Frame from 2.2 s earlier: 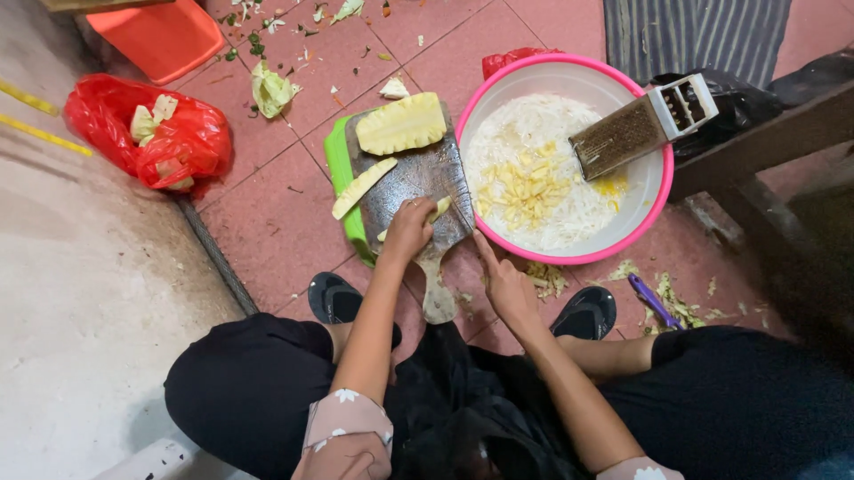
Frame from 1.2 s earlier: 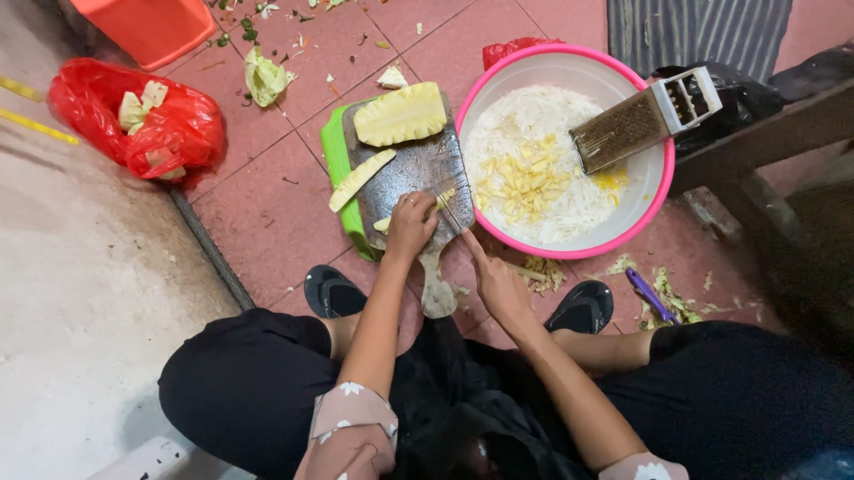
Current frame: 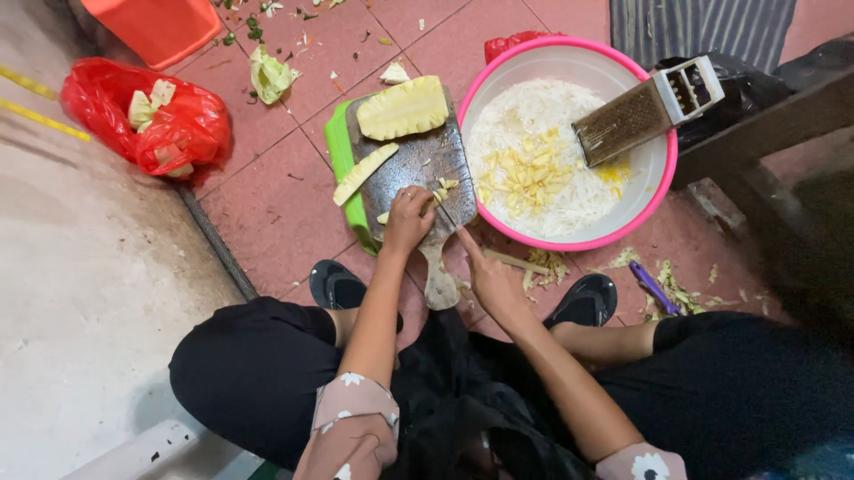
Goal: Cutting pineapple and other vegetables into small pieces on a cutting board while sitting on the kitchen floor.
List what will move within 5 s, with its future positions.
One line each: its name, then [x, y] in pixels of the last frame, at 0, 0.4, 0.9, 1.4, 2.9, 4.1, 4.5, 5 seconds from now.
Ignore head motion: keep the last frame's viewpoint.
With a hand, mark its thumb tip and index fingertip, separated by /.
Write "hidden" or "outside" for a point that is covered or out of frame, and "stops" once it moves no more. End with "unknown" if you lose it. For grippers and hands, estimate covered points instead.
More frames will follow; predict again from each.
red-handled kitchen knife: [451, 217] [451, 213] [449, 219] [444, 214] [434, 219] [443, 208] [445, 208] [469, 186]
left hand: [432, 206]/[431, 200] [426, 209]/[425, 200] [425, 212]/[426, 206] [417, 213]/[416, 205] [411, 224]/[405, 208] [433, 210]/[432, 201] stops
right hand: [471, 261]/[461, 228] [470, 258]/[462, 227] [466, 260]/[457, 228] [461, 258]/[451, 226] [452, 259]/[441, 227] [460, 251]/[454, 220] [465, 255]/[457, 226] [480, 232]/[474, 205]

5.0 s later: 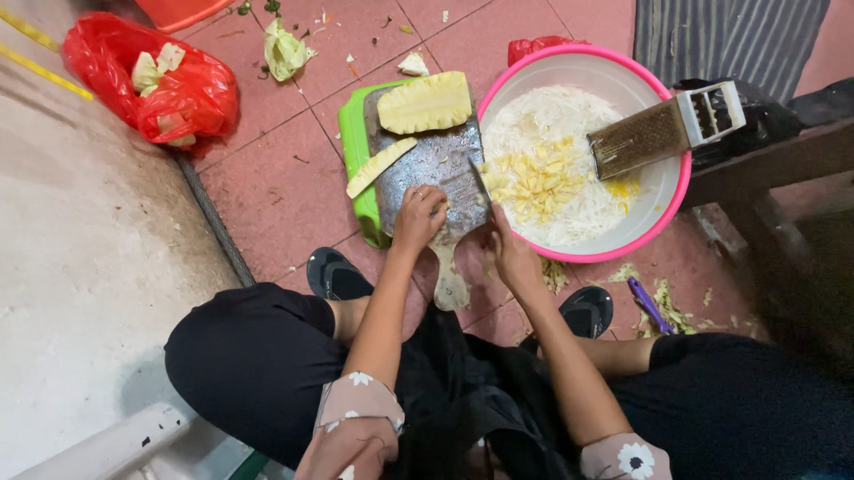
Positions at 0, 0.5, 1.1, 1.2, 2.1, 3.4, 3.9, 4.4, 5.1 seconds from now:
red-handled kitchen knife: [486, 191] [505, 189] [455, 222] [452, 219] [449, 218] [445, 222] [519, 204] [472, 204] [470, 211]
thin pineapple strip: [379, 165] [379, 165] [379, 165] [379, 165] [379, 165] [379, 165] [413, 190] [428, 195] [423, 198]
left hand: [445, 208]/[445, 201] [437, 210]/[437, 201] [438, 210]/[438, 201] [437, 212]/[438, 201] [431, 213]/[431, 205] [426, 211]/[425, 205] [424, 193]/[421, 175] [455, 194]/[456, 190] [452, 191]/[454, 185]
right hand: [492, 238]/[488, 210] [517, 243]/[519, 208] [470, 269]/[464, 238] [468, 263]/[462, 232] [464, 267]/[457, 233] [457, 265]/[452, 231] [512, 245]/[516, 216] [491, 256]/[481, 222] [481, 258]/[475, 227]

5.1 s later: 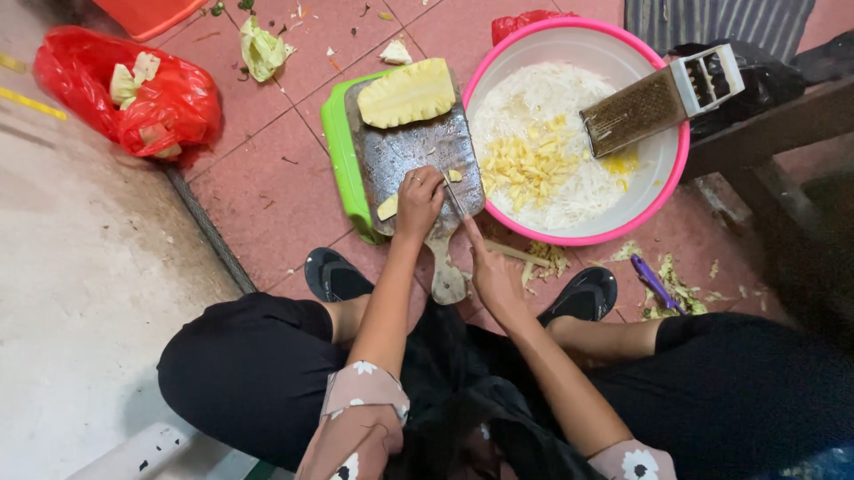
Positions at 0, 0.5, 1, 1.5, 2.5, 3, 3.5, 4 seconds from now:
red-handled kitchen knife: [458, 205] [455, 210] [452, 204] [448, 202] [453, 212] [444, 202] [470, 193] [456, 193]
thin pineapple strip: [412, 195] [412, 198] [410, 197] [410, 198] [412, 194] [412, 186] [434, 188] [435, 189]
left hand: [442, 186]/[443, 179] [438, 186]/[439, 184] [435, 191]/[434, 180] [432, 191]/[431, 184] [425, 190]/[426, 187] [418, 190]/[416, 177] [435, 199]/[431, 178] [440, 191]/[441, 181]
right hand: [472, 252]/[465, 221] [470, 254]/[464, 220] [466, 249]/[460, 214] [463, 247]/[454, 214] [470, 263]/[462, 229] [459, 245]/[454, 208] [486, 237]/[483, 204] [476, 240]/[464, 205]

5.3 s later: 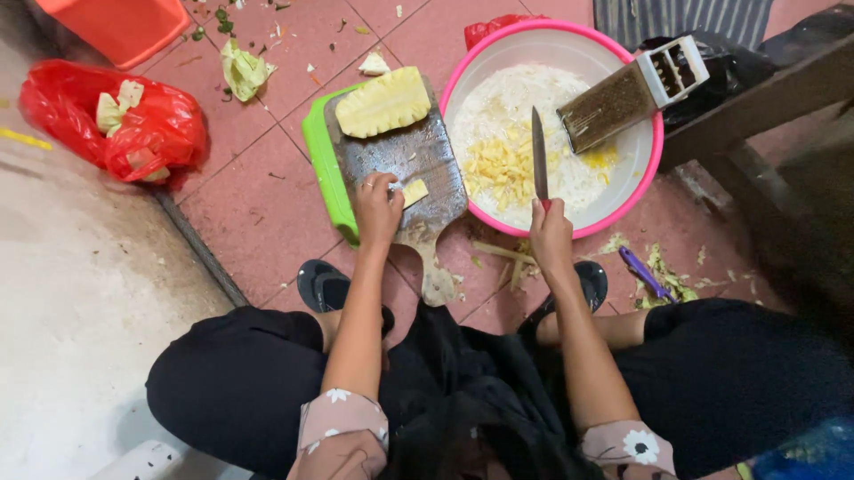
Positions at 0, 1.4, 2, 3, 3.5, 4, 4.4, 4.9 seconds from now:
red-handled kitchen knife: [540, 167] [443, 227] [442, 221] [425, 212] [428, 221] [425, 216] [428, 225] [423, 220]
left hand: [397, 197]/[395, 185] [411, 200]/[410, 189] [412, 201]/[411, 195] [403, 198]/[404, 193] [404, 202]/[407, 194] [405, 202]/[406, 197] stops
right hand: [531, 206]/[541, 218] [457, 257]/[470, 259] [457, 258]/[470, 261] [438, 239]/[449, 241] [445, 252]/[457, 253] [440, 248]/[452, 249] stops

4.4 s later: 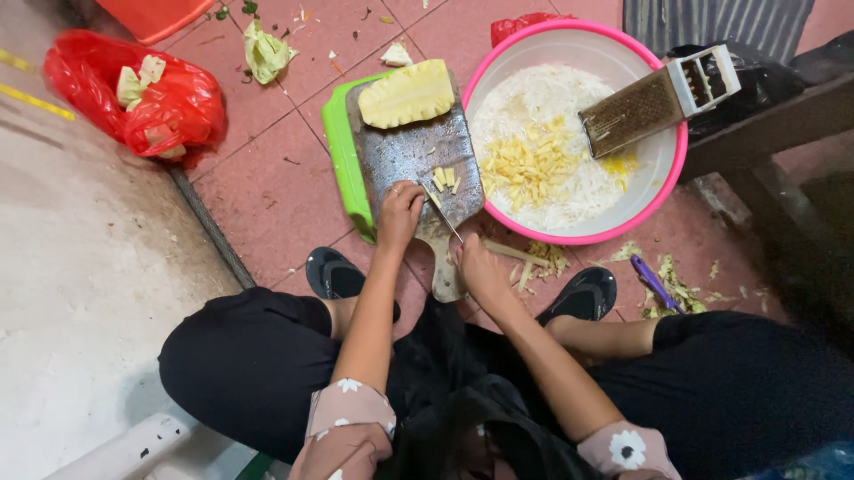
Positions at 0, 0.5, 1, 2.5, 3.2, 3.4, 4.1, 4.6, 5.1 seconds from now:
red-handled kitchen knife: [446, 219] [441, 214] [445, 223] [468, 185] [501, 155] [485, 150] [460, 163] [457, 177] [459, 176]
large peeled pineapple piece: [406, 95] [406, 95] [406, 95] [406, 95] [425, 110] [425, 130] [452, 164] [449, 174] [439, 164]
left hand: [422, 197]/[423, 193] [422, 201]/[423, 196] [420, 200]/[419, 194] [366, 145]/[353, 128] [422, 147]/[408, 105] [418, 149]/[413, 123] [449, 190]/[426, 154] [444, 198]/[417, 168] [436, 195]/[406, 157]
right hand: [458, 247]/[469, 251] [452, 247]/[464, 252] [454, 254]/[467, 258] [468, 222]/[477, 228] [504, 192]/[513, 205] [487, 187]/[495, 196] [467, 195]/[479, 202] [465, 204]/[477, 208] [465, 206]/[482, 214]

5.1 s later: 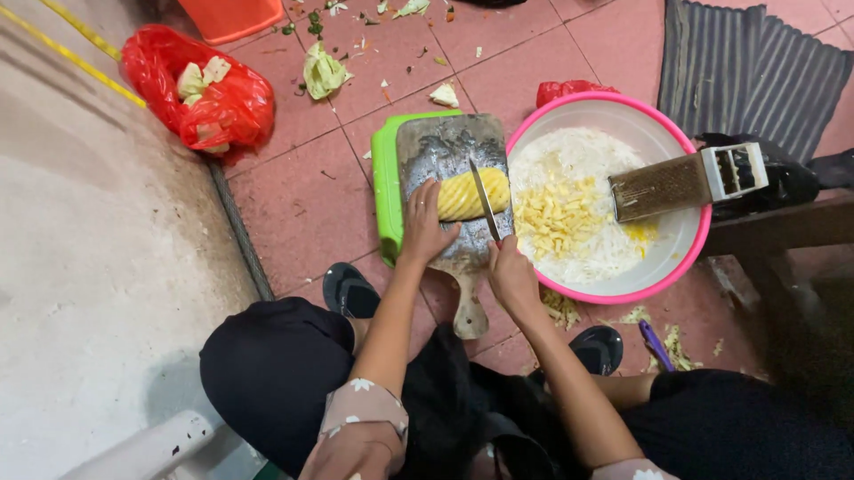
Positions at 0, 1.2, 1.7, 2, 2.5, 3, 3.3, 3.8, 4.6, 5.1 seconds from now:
red-handled kitchen knife: [487, 209] [474, 211] [476, 213] [477, 218] [579, 187] [563, 211] [529, 218] [515, 205] [508, 205] [515, 200]
large peeled pineapple piece: [468, 195] [466, 194] [465, 195] [464, 194] [443, 173] [430, 139] stops
peeled pineapple chunk: hidden hidden hidden hidden [520, 180] [527, 178] [504, 187] [450, 195] [475, 193] [479, 185]
left hand: [458, 223]/[438, 182] [458, 217]/[437, 187] [456, 214]/[434, 187] [452, 211]/[430, 185] [457, 197]/[440, 152] [515, 206]/[530, 156] [489, 214]/[501, 166] [458, 216]/[429, 170] [484, 212]/[454, 185] [475, 205]/[461, 165]
right hand: [490, 239]/[502, 249] [479, 242]/[492, 248] [475, 233]/[488, 243] [472, 234]/[484, 250] [563, 220]/[566, 234] [551, 240]/[554, 251] [525, 249]/[529, 257] [509, 247]/[517, 253] [490, 243]/[497, 248] [510, 238]/[518, 246]

